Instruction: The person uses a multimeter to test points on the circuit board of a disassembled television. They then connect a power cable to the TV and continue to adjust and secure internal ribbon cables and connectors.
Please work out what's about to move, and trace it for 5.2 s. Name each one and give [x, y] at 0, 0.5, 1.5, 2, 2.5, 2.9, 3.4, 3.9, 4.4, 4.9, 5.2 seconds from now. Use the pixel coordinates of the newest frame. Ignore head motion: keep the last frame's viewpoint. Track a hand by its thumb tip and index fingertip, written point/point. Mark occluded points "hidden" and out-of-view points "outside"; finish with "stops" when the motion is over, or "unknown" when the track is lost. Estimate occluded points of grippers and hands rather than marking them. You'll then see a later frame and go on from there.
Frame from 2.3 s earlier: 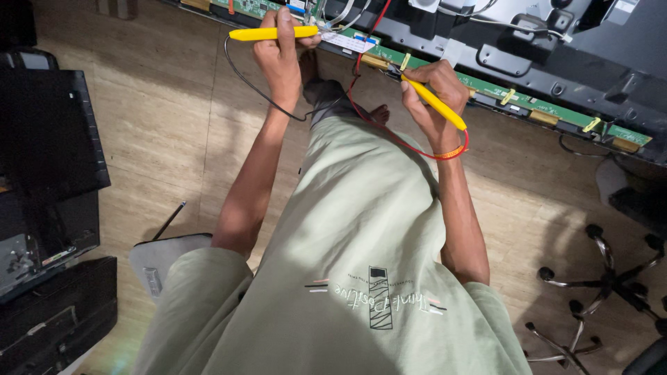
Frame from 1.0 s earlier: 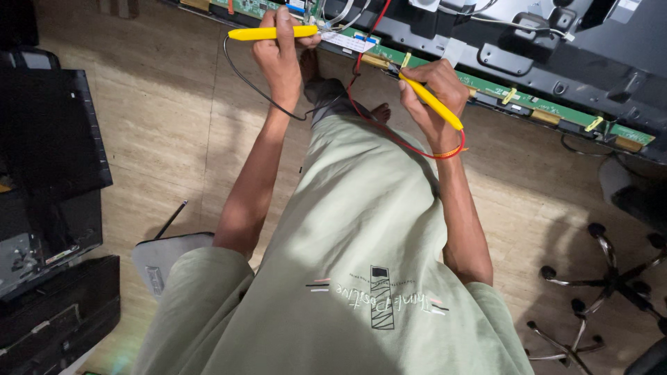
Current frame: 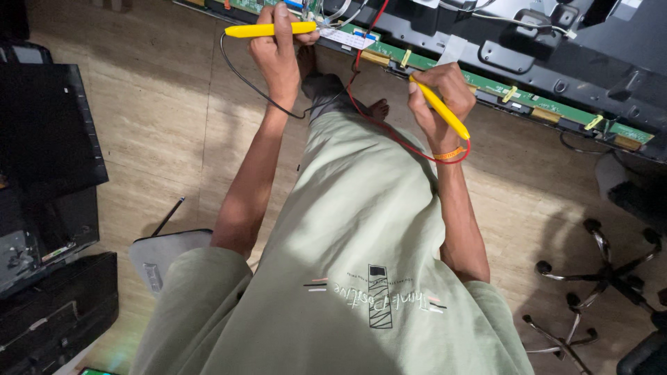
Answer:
yellow test probe with black lead: [270, 30] [268, 30] hidden hidden hidden outside outside hidden hidden hidden hidden
yellow test probe with red lead: [441, 108] [440, 107] [469, 171] outside outside outside outside hidden hidden hidden hidden
white ribbon cable with blue tip: [348, 39] [348, 39] [348, 39] [348, 39] [348, 39] [348, 39] [377, 53] [369, 49] [356, 53] [355, 52] [346, 51]
left hand: [280, 10]/[294, 25] [280, 11]/[295, 24] [447, 155]/[466, 133] outside outside [431, 116]/[433, 98] [360, 36]/[369, 8] [329, 24]/[332, 11] [285, 21]/[295, 11] [304, 26]/[305, 8] [300, 19]/[303, 2]
right hand: [410, 82]/[418, 80] [410, 84]/[417, 80] [453, 159]/[476, 145] outside unknown

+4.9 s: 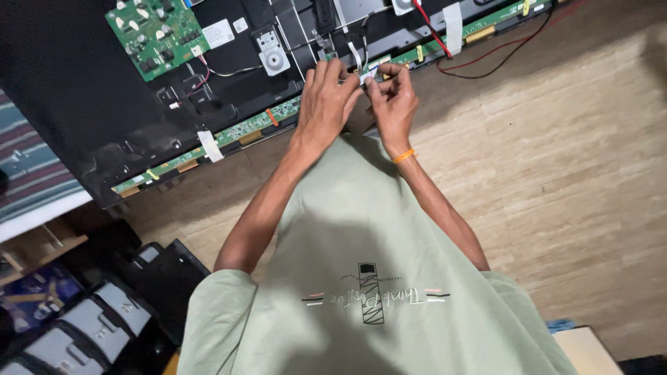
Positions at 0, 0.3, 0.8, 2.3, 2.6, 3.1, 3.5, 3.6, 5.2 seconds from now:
white ribbon cable with blue tip: [367, 76] [364, 79] [368, 76] [389, 72] [394, 69] [396, 70] [392, 72] [392, 73] [395, 64]
left hand: [359, 93]/[354, 82] [356, 92]/[353, 80] [360, 90]/[352, 83] [389, 61]/[395, 50] [393, 64]/[392, 50] [395, 61]/[392, 55] [388, 64]/[390, 59] [388, 64]/[390, 59] [385, 84]/[391, 69]
right hand: [370, 79]/[380, 71] [372, 80]/[382, 75] [375, 79]/[384, 72] [392, 73]/[396, 76] [396, 74]/[401, 72] [397, 74]/[399, 72] [397, 75]/[399, 73] [398, 75]/[399, 72] [407, 78]/[401, 71]

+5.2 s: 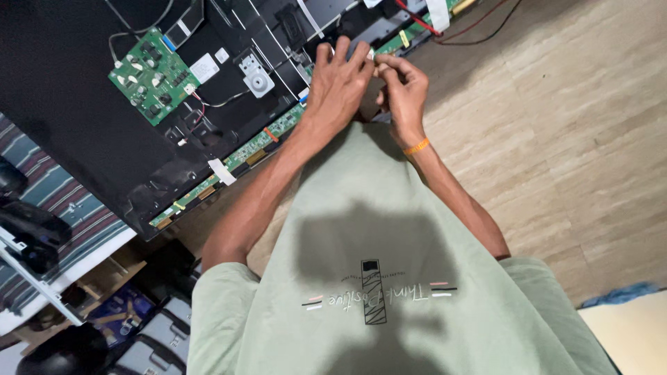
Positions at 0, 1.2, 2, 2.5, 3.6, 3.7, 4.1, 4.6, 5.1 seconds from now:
yellow test probe with black lead: hidden outside outside outside [33, 201] stops
yellow test probe with red lead: hidden outside outside outside [46, 197] stops
red multimeter: hidden outside [343, 170] [287, 267] hidden hidden outside outside outside
white ribbon cable with blue tip: [369, 56] [354, 79] stops
left hand: [361, 78]/[365, 62] [274, 114]/[235, 81] [327, 203]/[353, 141] [277, 316]/[249, 259] unknown
right hand: [385, 66]/[379, 60] outside outside outside [145, 202]/[149, 200] [151, 200]/[155, 198] [197, 198]/[198, 195] [198, 219]/[199, 214] [220, 185]/[217, 176]

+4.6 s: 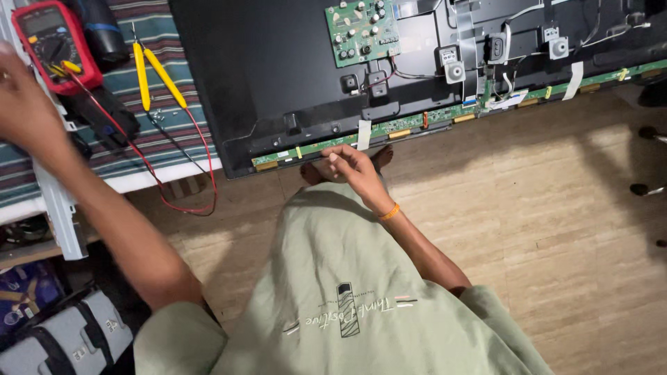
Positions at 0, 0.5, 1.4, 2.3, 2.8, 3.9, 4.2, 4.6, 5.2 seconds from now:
left hand: [7, 49]/[8, 45] [294, 145]/[291, 145] [172, 68]/[153, 60] [323, 164]/[326, 162] [316, 154]/[323, 151] [440, 120]/[440, 130] [484, 94]/[483, 104] [659, 119]/[652, 115] outside
right hand: [332, 157]/[324, 155] [376, 132]/[369, 125] [339, 161]/[333, 152] [375, 23]/[373, 15] [376, 143]/[372, 134] [557, 89]/[560, 79] [643, 52]/[649, 44] outside outside

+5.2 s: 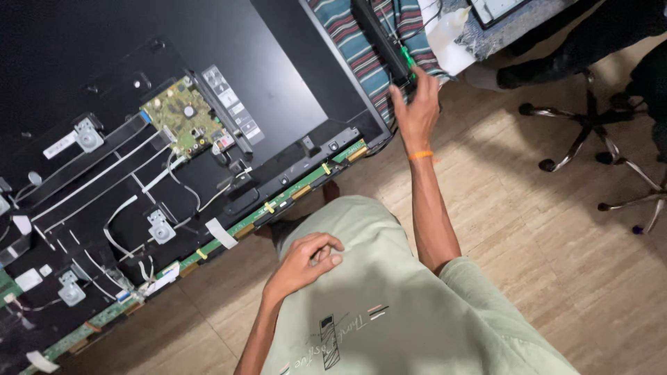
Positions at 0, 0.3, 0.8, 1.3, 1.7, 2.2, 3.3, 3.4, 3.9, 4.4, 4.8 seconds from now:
left hand: [339, 261]/[338, 251] [349, 260]/[347, 248] [350, 257]/[347, 247] [349, 254]/[346, 243] [345, 252]/[343, 242] [361, 298]/[371, 269] [337, 291]/[349, 287] [338, 255]/[348, 248] [327, 240]/[337, 240] [311, 227]/[329, 231] [303, 225]/[323, 229]
right hand: [393, 89]/[414, 70] [388, 73]/[408, 54] [400, 52]/[402, 59] [363, 67]/[379, 65] [384, 57]/[391, 51] [381, 72]/[384, 63] [395, 54]/[397, 45] [393, 54]/[396, 47] [385, 69]/[388, 61] stops

